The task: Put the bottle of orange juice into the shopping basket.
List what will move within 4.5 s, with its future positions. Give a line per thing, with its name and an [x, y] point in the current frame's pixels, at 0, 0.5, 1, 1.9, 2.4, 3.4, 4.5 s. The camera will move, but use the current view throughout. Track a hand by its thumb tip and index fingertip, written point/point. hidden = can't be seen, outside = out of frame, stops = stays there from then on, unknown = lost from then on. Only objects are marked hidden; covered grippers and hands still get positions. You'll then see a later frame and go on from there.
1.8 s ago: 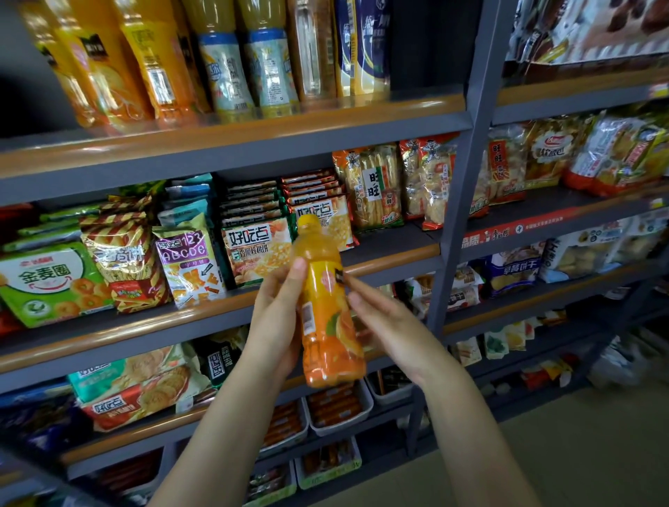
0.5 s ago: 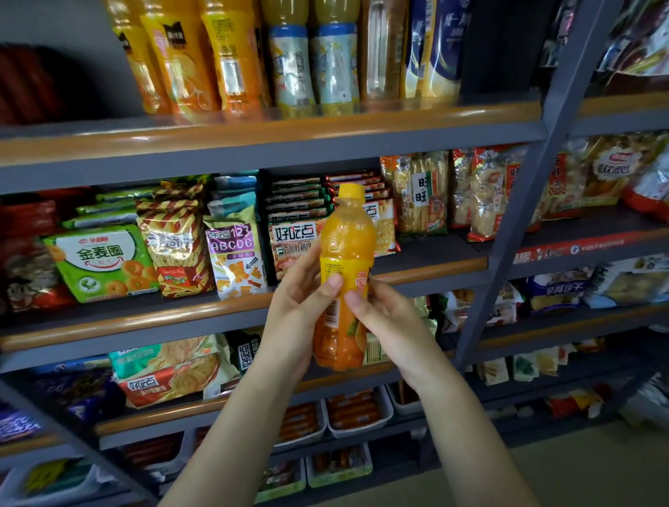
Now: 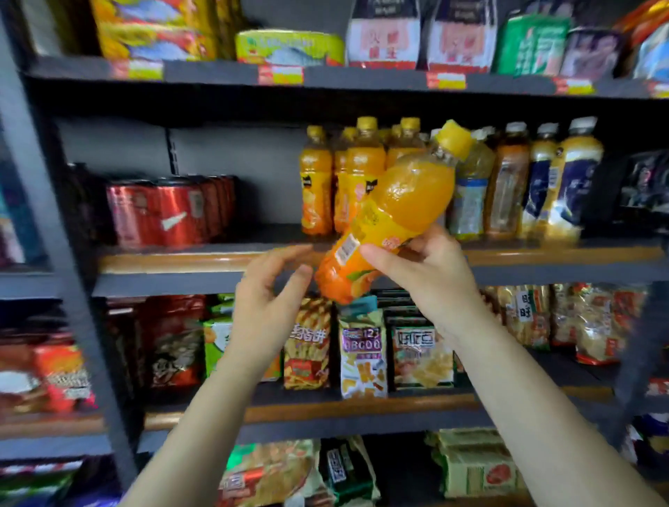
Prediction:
orange juice bottle with yellow cap: [389, 216] [292, 182] [304, 183] [316, 179] stops
red cola can: [182, 212] [182, 212] [182, 212] [182, 212] [172, 209] [126, 310] [218, 428]
left hand: [308, 265]/[313, 250] [214, 251]/[205, 240] [213, 250]/[204, 249] [167, 258]/[154, 241] [170, 257]/[156, 241] [108, 320]/[106, 295] [201, 421]/[222, 401]
right hand: [361, 251]/[378, 223] [272, 195]/[300, 195] [300, 199]/[332, 171] [187, 203]/[204, 200] [148, 202]/[187, 186] [145, 289]/[172, 276] [217, 425]/[231, 406]

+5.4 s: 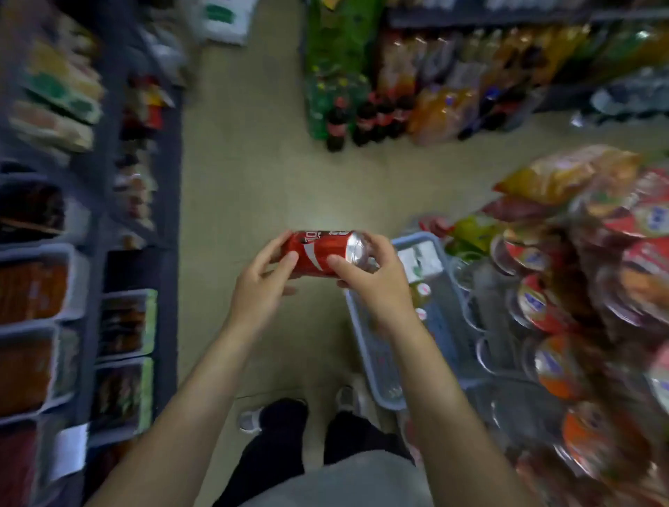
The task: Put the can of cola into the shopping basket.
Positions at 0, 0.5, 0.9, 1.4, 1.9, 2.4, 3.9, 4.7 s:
red cola can: [326, 253] [432, 336] [424, 343] hidden hidden hidden hidden hidden
left hand: [294, 253]/[291, 229] [400, 332]/[393, 309] [404, 315]/[398, 311] [335, 258]/[331, 251] unknown
right hand: [329, 261]/[350, 239] [418, 339]/[434, 333] [407, 345]/[423, 341] [381, 243]/[378, 240] unknown

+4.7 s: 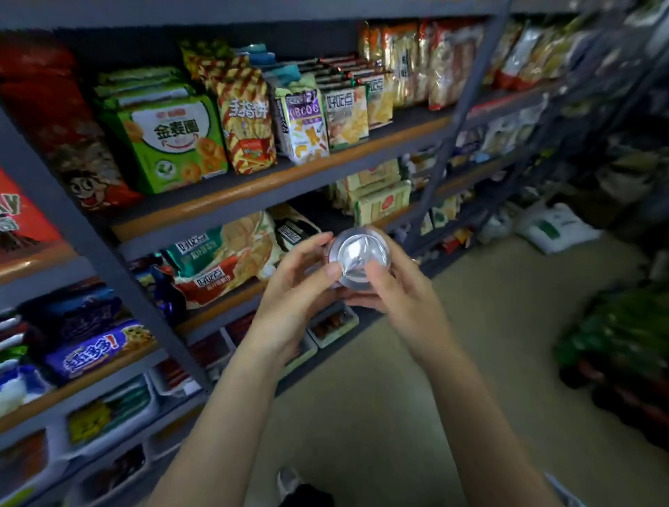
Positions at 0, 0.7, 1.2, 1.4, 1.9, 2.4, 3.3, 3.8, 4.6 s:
red cola can: [359, 259] outside outside outside outside hidden hidden hidden hidden
left hand: [342, 264]/[335, 240] outside outside outside outside [321, 71]/[317, 57] outside outside outside
right hand: [363, 257]/[358, 231] outside outside outside outside [397, 74]/[397, 51] outside outside outside

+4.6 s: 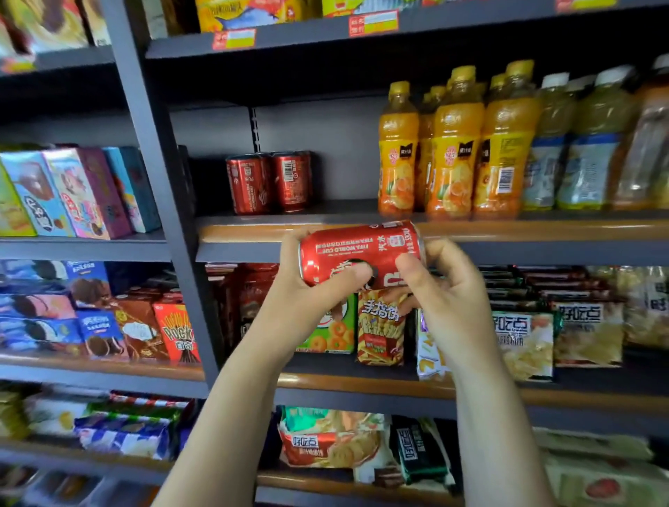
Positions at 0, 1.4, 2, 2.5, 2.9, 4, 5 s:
red cola can: [361, 257] [365, 267] [361, 260] [384, 271] [394, 278] [332, 160] [341, 174]
left hand: [366, 267]/[333, 237] [348, 245]/[346, 266] [324, 241]/[338, 267] [380, 311]/[351, 263] [363, 265]/[387, 283] [278, 194]/[262, 216] [266, 198]/[254, 232]
right hand: [392, 253]/[401, 262] [384, 306]/[401, 272] [387, 281]/[404, 239] [399, 261]/[423, 241] [407, 266]/[418, 228] [333, 171]/[352, 120] [355, 173]/[349, 157]

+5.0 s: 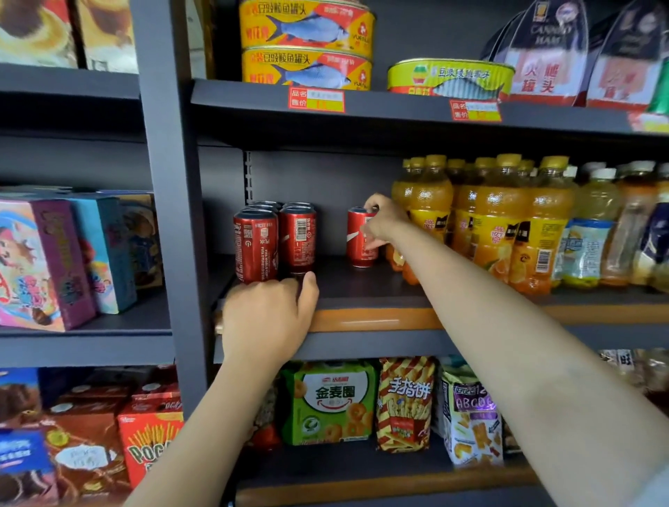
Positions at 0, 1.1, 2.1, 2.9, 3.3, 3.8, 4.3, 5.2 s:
red cola can: [299, 238] [299, 237] [328, 305] [313, 441] [350, 470] [353, 477] [347, 471] [372, 482]
left hand: [306, 273]/[286, 314] [305, 273]/[288, 313] [333, 350]/[292, 266] [318, 467]/[291, 399] outside/[320, 417] [321, 437]/[328, 477] [357, 473]/[318, 405] [339, 448]/[363, 461]
right hand: [369, 233]/[363, 216] [292, 232]/[294, 216] [363, 288]/[377, 282] [329, 463]/[342, 384] [385, 449]/[368, 413] [368, 475]/[374, 409] [378, 460]/[368, 405] [370, 479]/[365, 412]

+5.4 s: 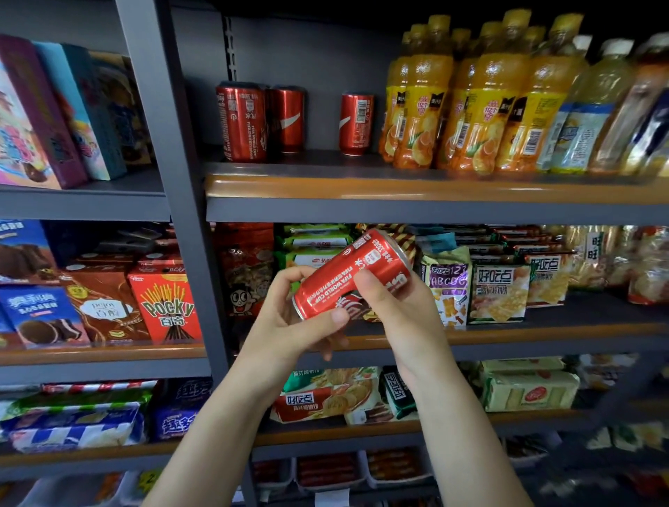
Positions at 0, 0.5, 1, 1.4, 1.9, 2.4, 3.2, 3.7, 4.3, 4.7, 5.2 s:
red cola can: [351, 281] [354, 241] [388, 103] [357, 125] [350, 124] [354, 129] [362, 139] stops
red cola can: [289, 119] [289, 119] [289, 119] [289, 119] [289, 119] [289, 119] [289, 115] [292, 111] [299, 132] [249, 291] [211, 394]
left hand: [348, 318]/[328, 278] [304, 210]/[323, 260] [297, 141]/[296, 139] [297, 153]/[276, 184] [295, 154]/[276, 182] [293, 155]/[276, 182] [295, 153]/[278, 183] [294, 155]/[278, 183] [320, 180]/[264, 110] [252, 317]/[228, 260] [206, 400]/[205, 365]
right hand: [348, 278]/[358, 258] [361, 250]/[383, 216] [378, 123]/[433, 76] [340, 116]/[369, 80] [356, 123]/[357, 96] [327, 125]/[334, 113] [294, 105]/[291, 84] [294, 101]/[301, 83] [339, 135]/[371, 127] [286, 293]/[314, 298] [234, 367]/[239, 371]

